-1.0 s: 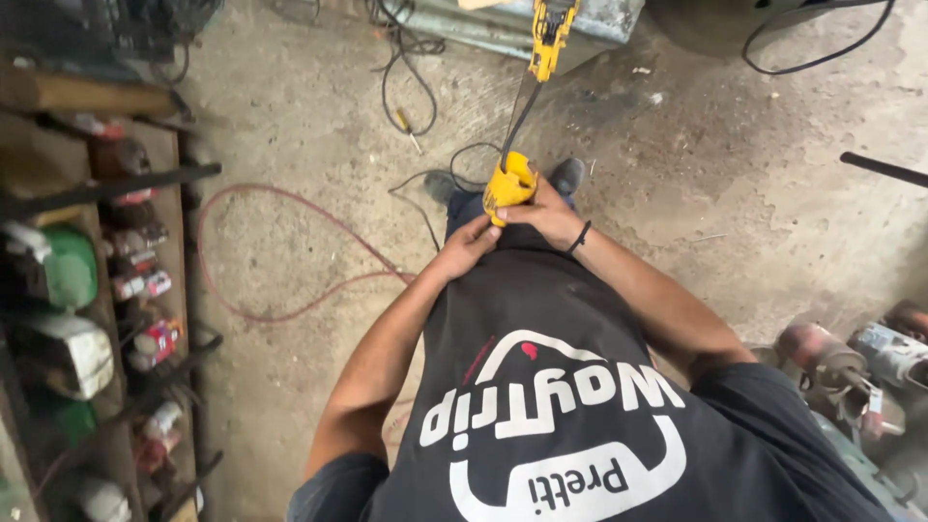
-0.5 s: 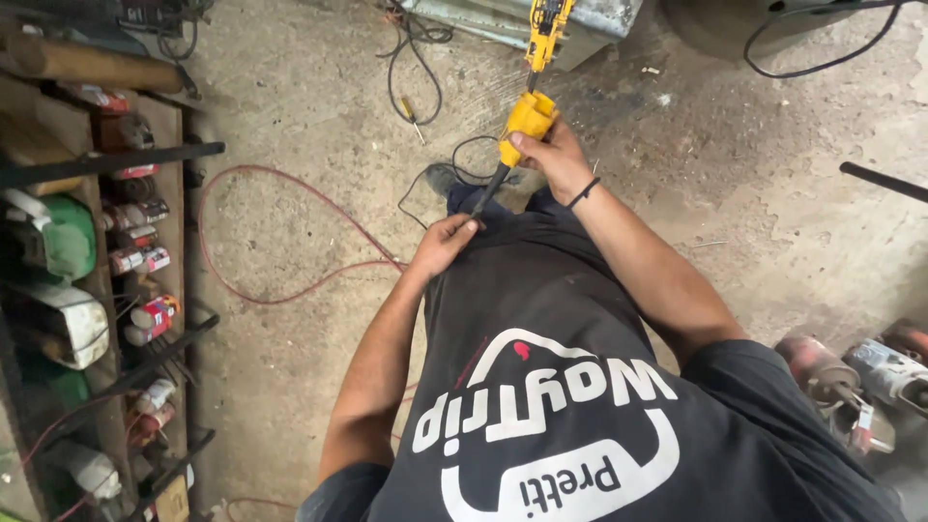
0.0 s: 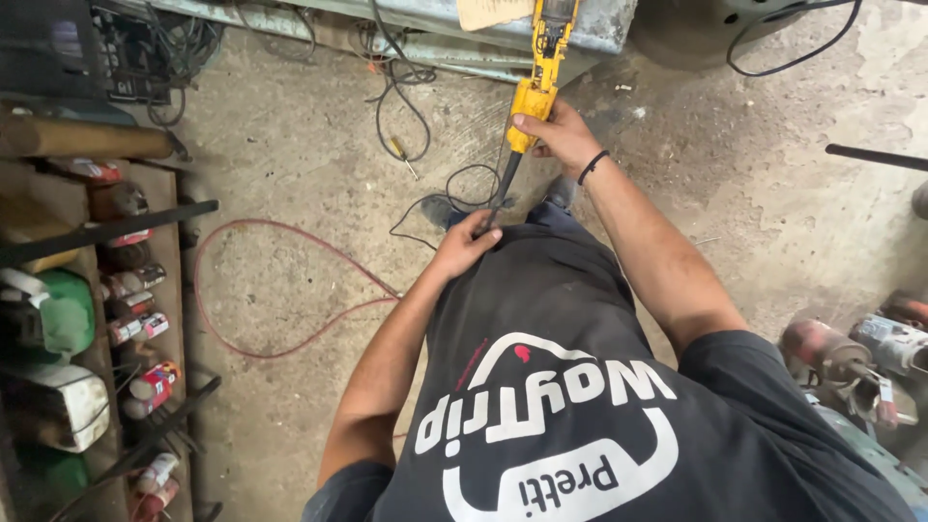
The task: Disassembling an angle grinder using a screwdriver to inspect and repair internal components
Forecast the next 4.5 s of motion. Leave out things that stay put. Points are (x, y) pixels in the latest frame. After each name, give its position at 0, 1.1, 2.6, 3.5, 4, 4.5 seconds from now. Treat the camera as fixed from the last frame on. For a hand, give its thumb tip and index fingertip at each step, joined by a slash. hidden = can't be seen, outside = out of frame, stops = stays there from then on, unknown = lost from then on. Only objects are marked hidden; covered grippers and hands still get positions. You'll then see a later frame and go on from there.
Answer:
yellow plastic rear housing cover: (529, 113) (538, 80) (532, 88) stops
yellow angle grinder body: (554, 26) outside outside outside stops
black power cord with rubber sleeve: (500, 191) (522, 168) (516, 145) (527, 130) stops
left hand: (499, 232)/(499, 210) (530, 211)/(532, 202) (535, 149)/(523, 133) (550, 119)/(519, 107) (547, 108)/(512, 104) (550, 110)/(514, 97)
right hand: (512, 117)/(522, 106) (526, 76)/(530, 67) (525, 107)/(532, 74) (538, 104)/(532, 68) (542, 98)/(535, 67) (541, 101)/(529, 85)

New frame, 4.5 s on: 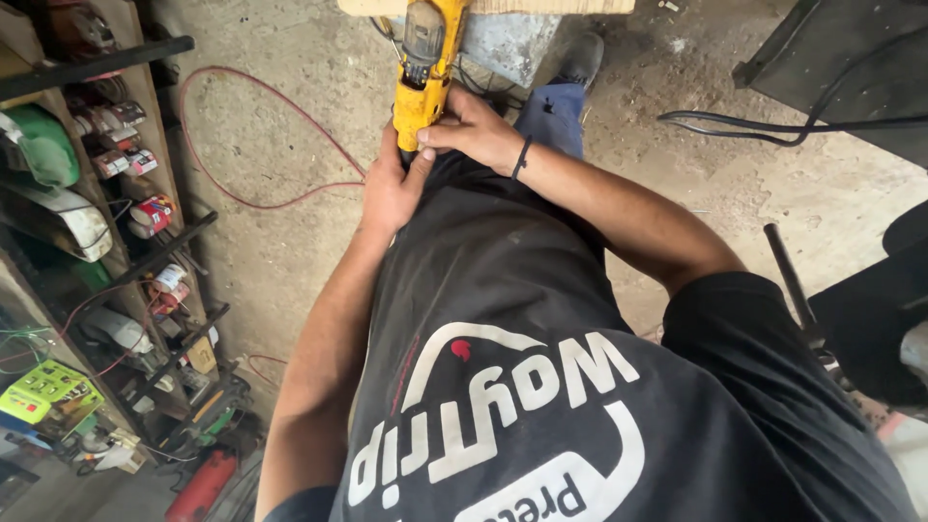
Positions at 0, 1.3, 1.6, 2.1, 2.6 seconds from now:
yellow angle grinder body: (429, 29) (433, 30) (438, 23) (450, 7) (456, 2)
right hand: (420, 137)/(416, 106) (419, 144)/(409, 130) (421, 150)/(410, 131) (419, 148)/(413, 121) (428, 155)/(419, 125)

